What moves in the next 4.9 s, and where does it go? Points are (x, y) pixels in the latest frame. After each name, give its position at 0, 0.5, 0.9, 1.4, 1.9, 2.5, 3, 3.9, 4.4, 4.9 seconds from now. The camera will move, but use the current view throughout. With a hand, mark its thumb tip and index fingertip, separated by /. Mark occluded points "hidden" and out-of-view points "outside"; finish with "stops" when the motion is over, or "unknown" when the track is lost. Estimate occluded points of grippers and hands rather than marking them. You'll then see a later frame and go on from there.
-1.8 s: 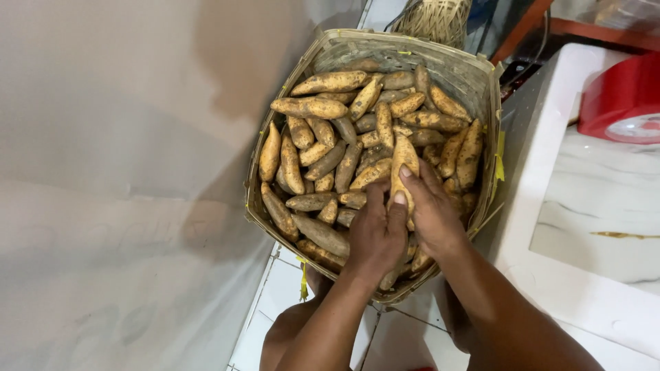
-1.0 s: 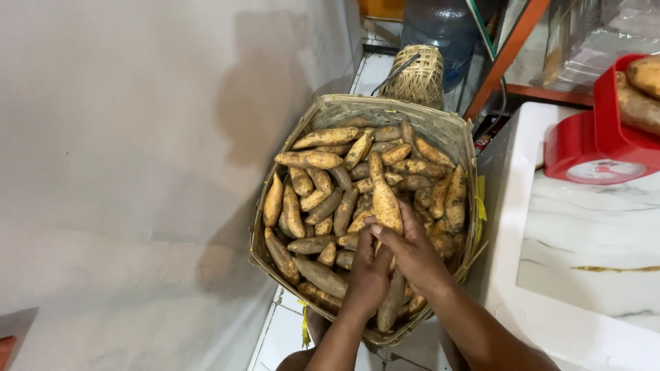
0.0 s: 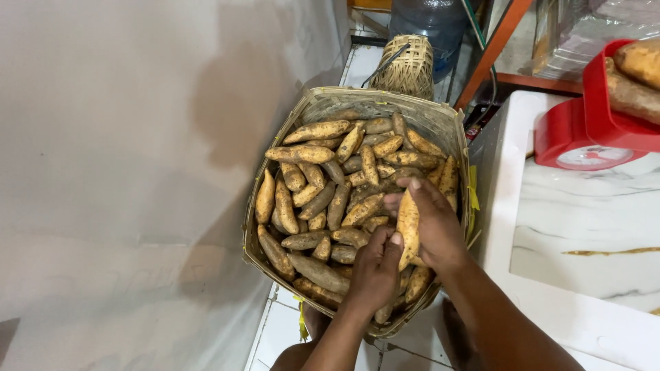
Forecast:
yellow-brown sweet potato: (408, 227) (405, 223) (381, 206) (396, 212) (395, 220) (391, 221) (333, 226) (345, 224) (348, 224) (356, 216)
left hand: (398, 234)/(404, 248) (395, 238)/(405, 240) (377, 225)/(386, 227) (395, 235)/(403, 235) (392, 236)/(385, 227) (399, 235)/(370, 207) (317, 206)/(318, 201) (334, 201)/(330, 203) (321, 203)/(342, 194) (347, 207)/(360, 198)
right hand: (416, 184)/(396, 184) (402, 191)/(392, 186) (382, 220)/(386, 203) (376, 205)/(383, 194) (396, 189)/(391, 196) (434, 190)/(414, 197) (361, 237)/(353, 239) (366, 223)/(350, 245) (367, 238)/(350, 227) (377, 225)/(356, 216)

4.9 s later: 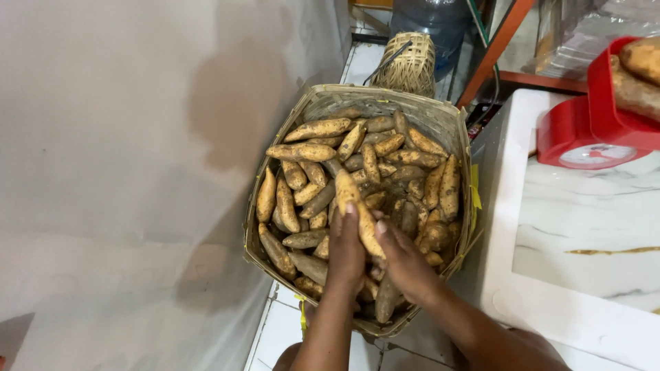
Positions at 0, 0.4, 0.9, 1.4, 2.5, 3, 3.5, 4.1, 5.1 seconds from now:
yellow-brown sweet potato: (359, 213) (357, 205) (357, 212) (356, 215) (360, 211) (362, 208) (354, 221) (358, 215) (343, 232)
left hand: (349, 204)/(362, 195) (386, 215)/(359, 192) (387, 216)/(359, 196) (380, 212)/(353, 191) (380, 211)/(366, 196) (375, 210)/(372, 195) (333, 202)/(346, 192) (378, 211)/(338, 202) (313, 194)/(339, 192)
right hand: (380, 222)/(358, 213) (387, 211)/(375, 216) (386, 217)/(368, 222) (388, 222)/(371, 215) (388, 215)/(377, 214) (389, 218)/(372, 210) (370, 235)/(356, 216) (385, 220)/(374, 210) (350, 264)/(360, 235)

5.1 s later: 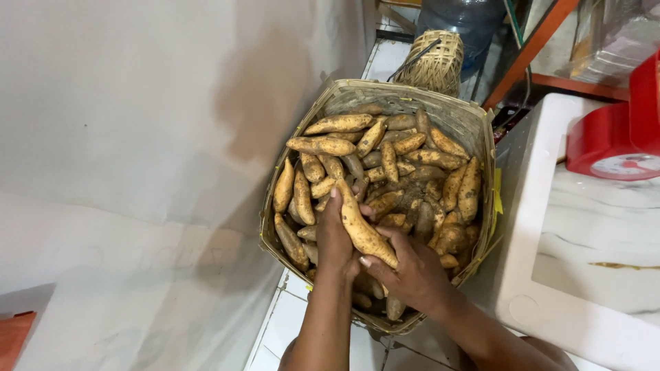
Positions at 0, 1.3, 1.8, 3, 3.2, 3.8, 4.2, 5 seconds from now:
yellow-brown sweet potato: (362, 229) (373, 207) (368, 225) (360, 227) (381, 190) (392, 209) (433, 224) (411, 220)
left hand: (335, 189)/(360, 188) (390, 207)/(378, 191) (351, 196)/(362, 188) (328, 194)/(362, 199) (376, 203)/(373, 188) (381, 204)/(389, 192) (424, 235)/(425, 214) (390, 215)/(411, 212)
right hand: (368, 261)/(379, 233) (389, 230)/(380, 209) (383, 239)/(368, 216) (378, 241)/(379, 253) (400, 218)/(383, 227) (395, 219)/(411, 223) (452, 185)/(435, 207) (396, 218)/(398, 211)

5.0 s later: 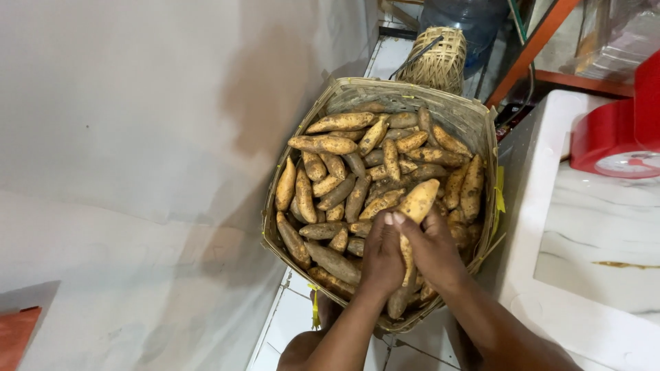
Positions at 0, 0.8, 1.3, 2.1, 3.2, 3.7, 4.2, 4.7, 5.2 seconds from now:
yellow-brown sweet potato: (410, 218) (428, 221) (415, 226) (418, 240) (420, 225) (396, 219) (363, 211) (372, 226) (371, 231)
left hand: (389, 214)/(411, 211) (409, 223)/(418, 208) (394, 219)/(408, 223) (400, 221)/(415, 233) (401, 212)/(418, 219) (372, 230)/(388, 202) (377, 220)/(344, 211) (366, 202)/(368, 204) (344, 193)/(375, 204)
right hand: (395, 216)/(398, 209) (450, 188)/(415, 202) (419, 195)/(410, 212) (461, 179)/(425, 200) (422, 198)/(414, 200) (442, 184)/(421, 206) (395, 228)/(385, 220) (373, 270)/(373, 236) (369, 280)/(373, 240)

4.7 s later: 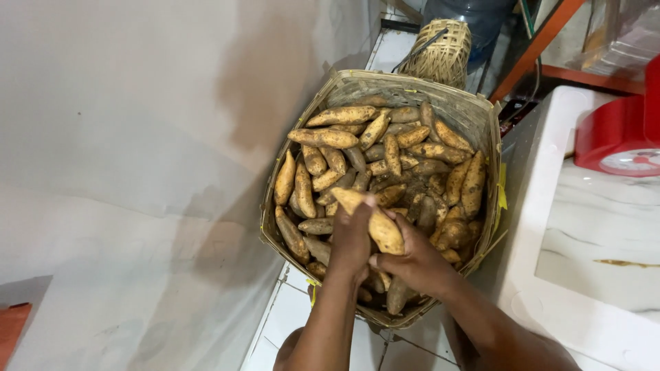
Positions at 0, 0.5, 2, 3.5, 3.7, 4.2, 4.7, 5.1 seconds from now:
yellow-brown sweet potato: (372, 220) (371, 225) (380, 223) (379, 232) (376, 235) (375, 215) (377, 215) (374, 220)
left hand: (367, 196)/(368, 197) (344, 186)/(376, 197) (402, 215)/(382, 201) (365, 195)/(383, 205) (346, 186)/(371, 200) (383, 202)/(369, 199) (407, 218)/(379, 200) (385, 195)/(376, 199)
right hand: (374, 264)/(373, 230) (369, 274)/(373, 234) (383, 273)/(374, 248) (368, 265)/(366, 248) (364, 266)/(363, 241) (367, 259)/(384, 226) stops

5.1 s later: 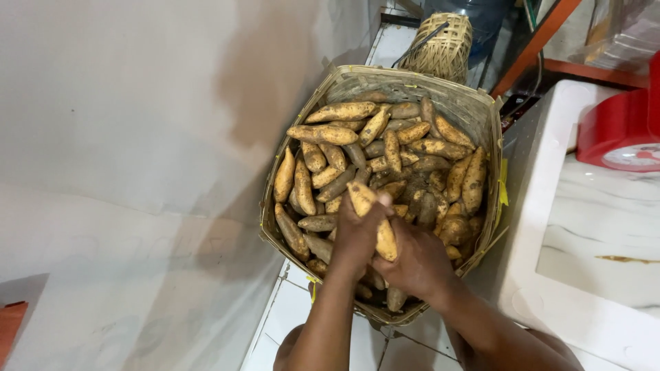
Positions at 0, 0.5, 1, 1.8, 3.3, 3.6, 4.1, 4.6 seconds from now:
yellow-brown sweet potato: (375, 220) (381, 212) (365, 235) (368, 231) (366, 225) (377, 219) (354, 221) (383, 218)
left hand: (387, 194)/(377, 198) (410, 227)/(386, 192) (344, 181)/(362, 201) (345, 182)/(367, 201) (351, 179)/(361, 196) (378, 192)/(370, 188) (324, 176)/(354, 188) (395, 200)/(390, 193)
right hand: (374, 259)/(386, 230) (377, 265)/(365, 240) (380, 277)/(380, 254) (365, 278)/(369, 237) (368, 267)/(377, 236) (374, 263)/(378, 240) (372, 261)/(374, 240) (396, 226)/(374, 246)

